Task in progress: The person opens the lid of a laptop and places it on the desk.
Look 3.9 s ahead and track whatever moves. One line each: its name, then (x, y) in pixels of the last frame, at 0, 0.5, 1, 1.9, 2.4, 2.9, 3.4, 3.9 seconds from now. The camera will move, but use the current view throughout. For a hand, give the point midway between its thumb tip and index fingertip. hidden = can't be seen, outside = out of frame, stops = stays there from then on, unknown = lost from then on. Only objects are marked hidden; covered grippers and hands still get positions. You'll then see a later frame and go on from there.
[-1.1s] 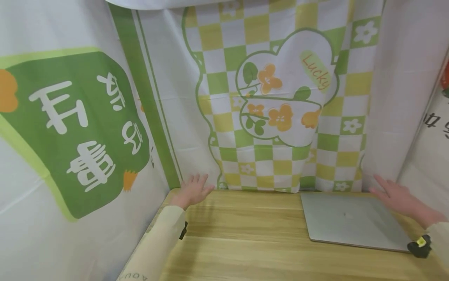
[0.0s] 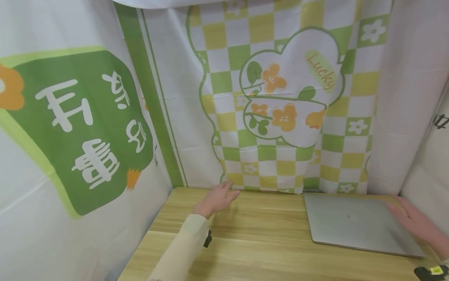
left hand: (230, 185) (239, 188) (249, 192) (262, 200) (272, 203) (280, 204) (288, 207) (298, 211)
right hand: (383, 197) (390, 203) (390, 211) (386, 218) (387, 222) stops

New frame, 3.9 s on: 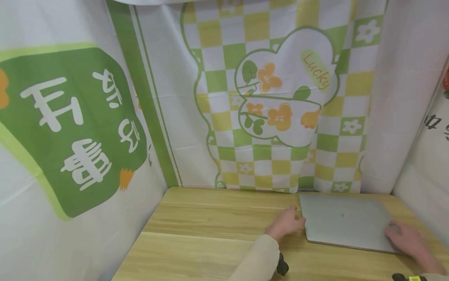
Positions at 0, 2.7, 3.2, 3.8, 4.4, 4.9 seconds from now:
silver laptop: (349, 221) (347, 226) (345, 226) (344, 228) (341, 230) (339, 230)
left hand: (293, 210) (296, 224) (295, 224) (293, 225) (291, 227) (288, 227)

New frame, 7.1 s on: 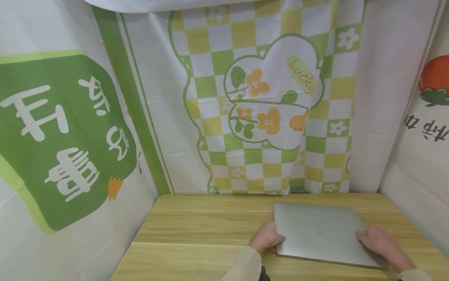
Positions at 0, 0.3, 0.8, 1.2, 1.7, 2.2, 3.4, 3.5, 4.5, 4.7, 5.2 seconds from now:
silver laptop: (321, 233) (319, 233) (317, 235) (314, 235) (312, 236) (309, 237) (301, 239) (301, 239) (296, 240) stops
left hand: (272, 234) (270, 235) (268, 236) (265, 236) (263, 236) (260, 238) (253, 240) (253, 240) (247, 242) stops
right hand: (351, 233) (350, 234) (348, 235) (345, 237) (342, 236) (339, 238) (332, 237) (332, 237) (326, 236) stops

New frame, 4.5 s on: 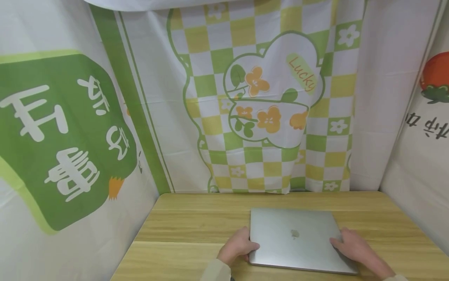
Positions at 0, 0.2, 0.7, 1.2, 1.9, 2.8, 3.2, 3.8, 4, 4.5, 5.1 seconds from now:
silver laptop: (296, 239) (295, 239) (293, 240) (290, 240) (287, 241) (282, 242) (280, 242) (277, 244) (276, 244) (274, 245) (272, 245)
left hand: (248, 241) (246, 241) (244, 242) (242, 243) (239, 244) (234, 247) (232, 247) (230, 250) (228, 250) (226, 251) (223, 251)
right hand: (326, 235) (326, 235) (323, 235) (320, 234) (316, 234) (312, 235) (309, 235) (306, 235) (305, 236) (303, 238) (301, 239)

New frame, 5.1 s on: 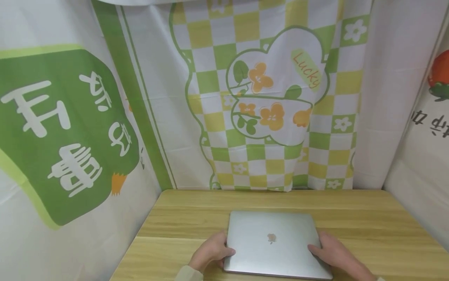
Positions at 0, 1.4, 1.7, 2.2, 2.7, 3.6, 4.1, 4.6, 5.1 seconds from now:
left hand: (225, 248) (225, 247) (224, 253) (221, 262) (221, 263) (224, 254) stops
right hand: (303, 237) (308, 245) (308, 244) (286, 244) (261, 257) (252, 267) (254, 265) (255, 269) (257, 271)

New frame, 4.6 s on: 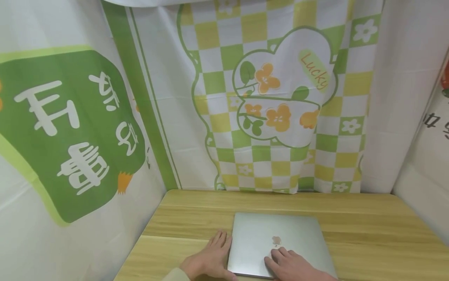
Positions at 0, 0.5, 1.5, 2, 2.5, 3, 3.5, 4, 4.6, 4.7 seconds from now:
right hand: (260, 272) (262, 273) outside outside outside outside (255, 280) (256, 278) stops

